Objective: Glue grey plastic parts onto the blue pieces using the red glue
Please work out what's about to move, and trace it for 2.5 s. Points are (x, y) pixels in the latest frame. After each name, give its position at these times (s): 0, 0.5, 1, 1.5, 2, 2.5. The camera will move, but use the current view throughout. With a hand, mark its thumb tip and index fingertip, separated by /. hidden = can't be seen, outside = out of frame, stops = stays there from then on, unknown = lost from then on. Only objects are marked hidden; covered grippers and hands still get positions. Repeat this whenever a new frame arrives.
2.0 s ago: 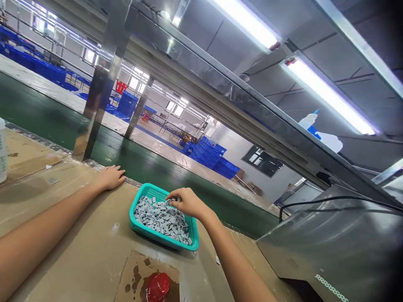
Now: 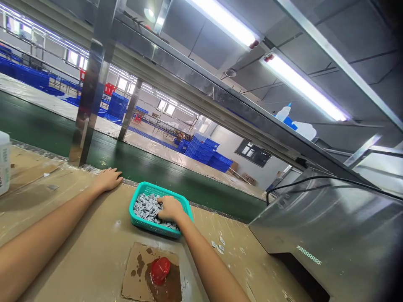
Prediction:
right hand: (157, 210)/(158, 205) (165, 198)/(161, 194) (163, 196)/(160, 194) (158, 192)/(154, 191) (149, 222)/(147, 202) (164, 198)/(163, 203)

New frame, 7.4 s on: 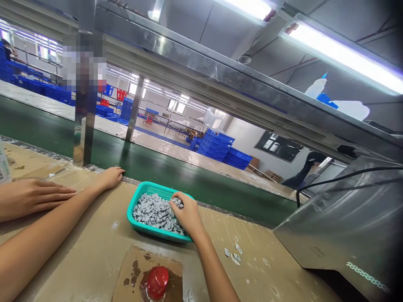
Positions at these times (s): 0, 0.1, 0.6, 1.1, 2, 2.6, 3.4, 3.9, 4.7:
left hand: (121, 173)/(124, 171) (122, 173)/(124, 171) (121, 173)/(124, 171) (121, 173)/(124, 171) (122, 173)/(124, 171) (122, 173)/(124, 170) (122, 173)/(125, 169) (124, 160)/(129, 162) (102, 152)/(112, 145)
right hand: (171, 201)/(170, 201) (173, 195)/(172, 195) (169, 197)/(166, 190) (153, 219)/(159, 207) (180, 190)/(181, 202) (186, 193)/(180, 198) (183, 196)/(174, 193) (161, 212)/(162, 204) (166, 208)/(162, 207)

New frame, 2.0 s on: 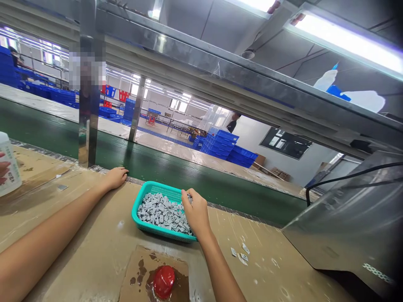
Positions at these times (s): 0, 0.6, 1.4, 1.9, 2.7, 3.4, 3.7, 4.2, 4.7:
left hand: (126, 173)/(127, 171) (125, 174)/(128, 170) (125, 174)/(128, 169) (127, 160)/(132, 163) (105, 153)/(115, 145) (108, 154)/(117, 146) (106, 154)/(116, 147) (119, 155)/(128, 152) (175, 192)/(176, 188)
right hand: (184, 190)/(185, 202) (190, 193)/(184, 198) (187, 195)/(178, 193) (166, 212)/(166, 204) (170, 208)/(166, 207) (168, 210)/(165, 202) (168, 213)/(167, 201) (178, 201)/(173, 200) (181, 200)/(177, 197)

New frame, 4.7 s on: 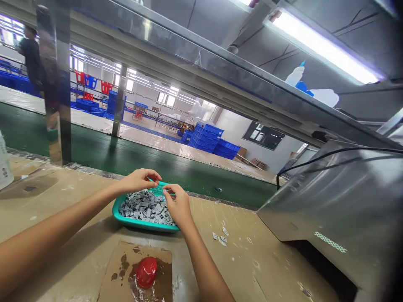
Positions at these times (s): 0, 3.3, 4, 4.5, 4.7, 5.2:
blue piece with grey tip: (151, 179) (142, 184) (138, 198) (139, 205) (143, 208) (143, 220)
small grey plastic part: (165, 190) (204, 235) (154, 261) stops
left hand: (158, 184)/(161, 180) (142, 189)/(141, 189) (147, 207)/(150, 202) (147, 216)/(151, 204) (147, 214)/(151, 207) (148, 233)/(147, 218)
right hand: (165, 192)/(161, 189) (203, 239)/(203, 232) (159, 263)/(154, 265) stops

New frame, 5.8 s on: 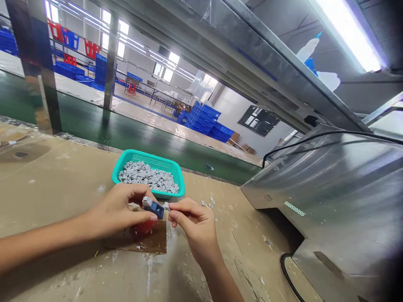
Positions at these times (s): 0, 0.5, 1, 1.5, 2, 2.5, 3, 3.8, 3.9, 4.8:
blue piece with grey tip: (154, 207) (146, 191) (152, 208) (156, 201) (124, 136) (111, 119) (97, 122) (83, 124) stops
blue piece with grey tip: (210, 167) (210, 167) (210, 167) (210, 167) (210, 167) (210, 167) (210, 167) (176, 146) (171, 156) (143, 191)
small grey plastic part: hidden hidden hidden hidden hidden hidden hidden (186, 174) (176, 180) hidden
left hand: (157, 215)/(155, 213) (152, 197)/(152, 190) (157, 215)/(156, 213) (161, 209)/(162, 204) (137, 141)/(141, 141) (112, 125)/(123, 123) (112, 134)/(114, 123) (173, 159)/(175, 159) (177, 174)/(175, 176) (162, 201)/(154, 206)
right hand: (170, 213)/(169, 209) (173, 213)/(167, 211) (166, 216)/(161, 211) (162, 219)/(161, 203) (151, 172)/(153, 143) (164, 177)/(158, 177) (170, 176)/(165, 169) (188, 174)/(184, 174) (180, 178)/(174, 180) (161, 208)/(153, 206)

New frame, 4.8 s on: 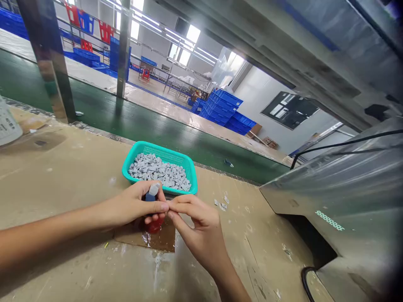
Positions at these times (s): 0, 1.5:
blue piece with grey tip: (152, 194) (150, 181)
left hand: (173, 203)/(164, 206) (154, 182)/(156, 176)
right hand: (172, 210)/(163, 207) (167, 217)/(159, 218)

